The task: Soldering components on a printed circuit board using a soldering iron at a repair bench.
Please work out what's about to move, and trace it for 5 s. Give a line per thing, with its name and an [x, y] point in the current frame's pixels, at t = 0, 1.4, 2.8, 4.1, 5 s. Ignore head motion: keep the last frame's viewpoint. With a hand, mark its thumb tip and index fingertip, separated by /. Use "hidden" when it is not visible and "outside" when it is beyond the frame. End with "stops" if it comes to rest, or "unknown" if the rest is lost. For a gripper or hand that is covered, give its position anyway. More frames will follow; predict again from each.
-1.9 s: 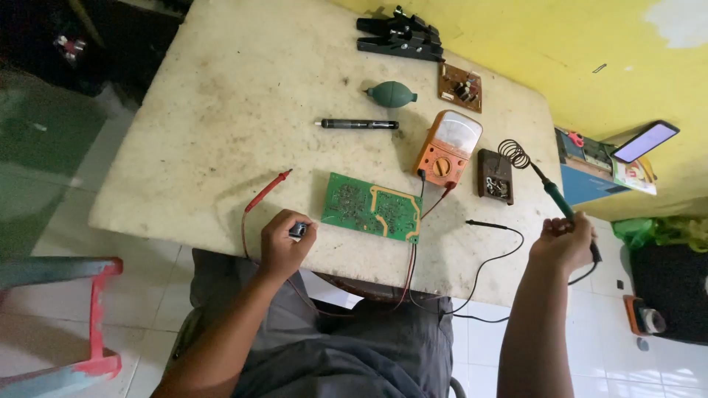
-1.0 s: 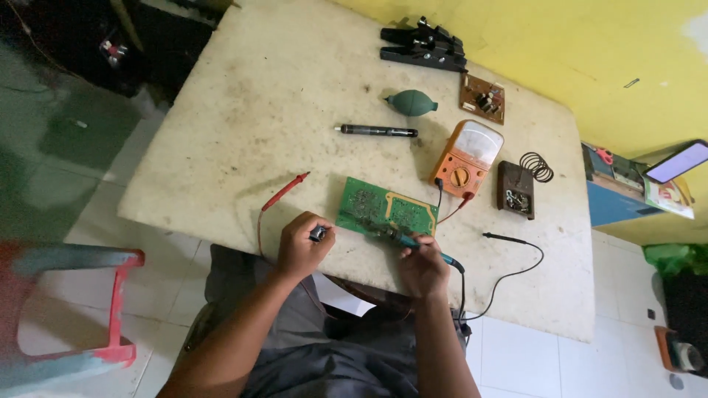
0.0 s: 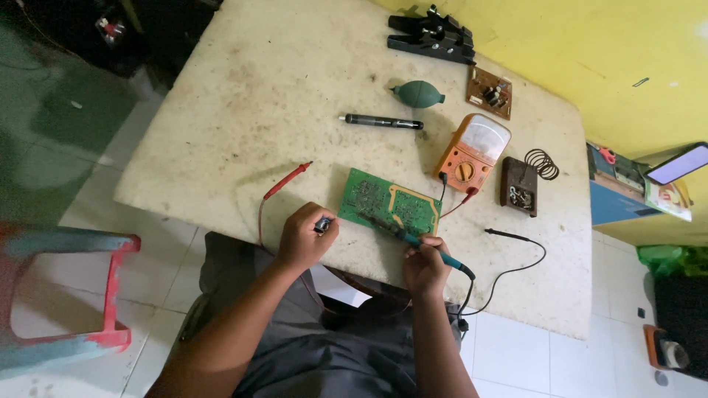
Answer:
teal-handled soldering iron: [414, 240] [411, 241] [412, 238] [403, 236] [399, 235]
right hand: [422, 248]/[424, 243] [415, 248]/[419, 243] [421, 246]/[422, 240] [413, 245]/[416, 241] [406, 241]/[411, 238]

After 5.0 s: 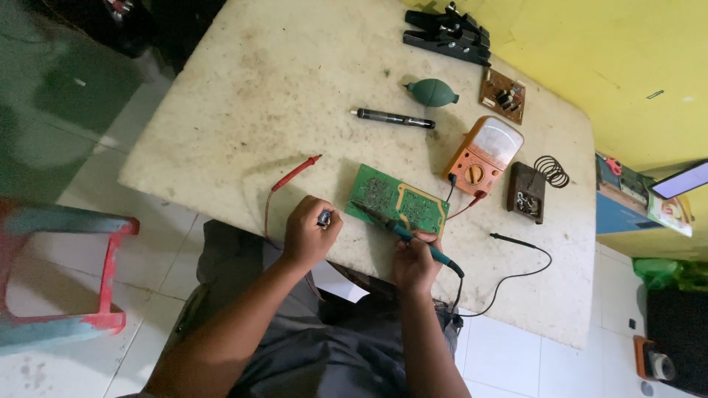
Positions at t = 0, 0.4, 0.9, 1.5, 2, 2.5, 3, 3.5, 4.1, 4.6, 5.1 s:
teal-handled soldering iron: [405, 234] [405, 234] [405, 233] [405, 233] [405, 234] [452, 240] [459, 241] [461, 240] [461, 242] [456, 245] [453, 243]
left hand: [334, 211]/[331, 216] [334, 212]/[331, 215] [335, 211]/[332, 216] [335, 210]/[332, 215] [335, 211]/[332, 215] [339, 211]/[337, 216] [396, 224]/[394, 230] [390, 214]/[382, 232] stops
right hand: [412, 240]/[417, 238] [413, 241]/[418, 238] [413, 239]/[419, 237] [413, 239]/[418, 237] [413, 240]/[418, 238] [467, 255]/[466, 250] [475, 254]/[474, 249] [477, 255]/[477, 249] [474, 256]/[475, 249] [468, 254]/[468, 252] [463, 255]/[466, 251]

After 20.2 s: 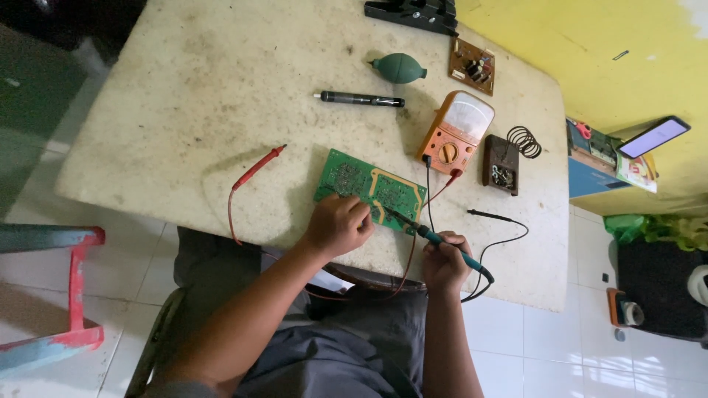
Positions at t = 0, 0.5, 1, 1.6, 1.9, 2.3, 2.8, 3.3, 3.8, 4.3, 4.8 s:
teal-handled soldering iron: [434, 239] [433, 239] [433, 239] [444, 235] [437, 238] [443, 237] [443, 243] [443, 247] [443, 247] [439, 249] [421, 257]
small spool of solder wire: hidden hidden hidden [360, 221] [359, 200] [363, 206] [371, 209] hidden hidden hidden hidden
left hand: [362, 213]/[357, 223] [362, 214]/[357, 223] [362, 213]/[357, 223] [365, 210]/[362, 221] [370, 190]/[365, 195] [372, 201]/[368, 204] [381, 201]/[375, 203] [379, 196]/[378, 197] [384, 195]/[375, 202] stops
right hand: [441, 248]/[446, 243] [440, 247]/[445, 244] [440, 248]/[445, 244] [456, 248]/[458, 243] [448, 250]/[450, 244] [450, 252]/[453, 239] [437, 241]/[442, 240] [437, 237]/[441, 236] [438, 237]/[441, 236] [434, 242]/[438, 240] [410, 251]/[415, 248]

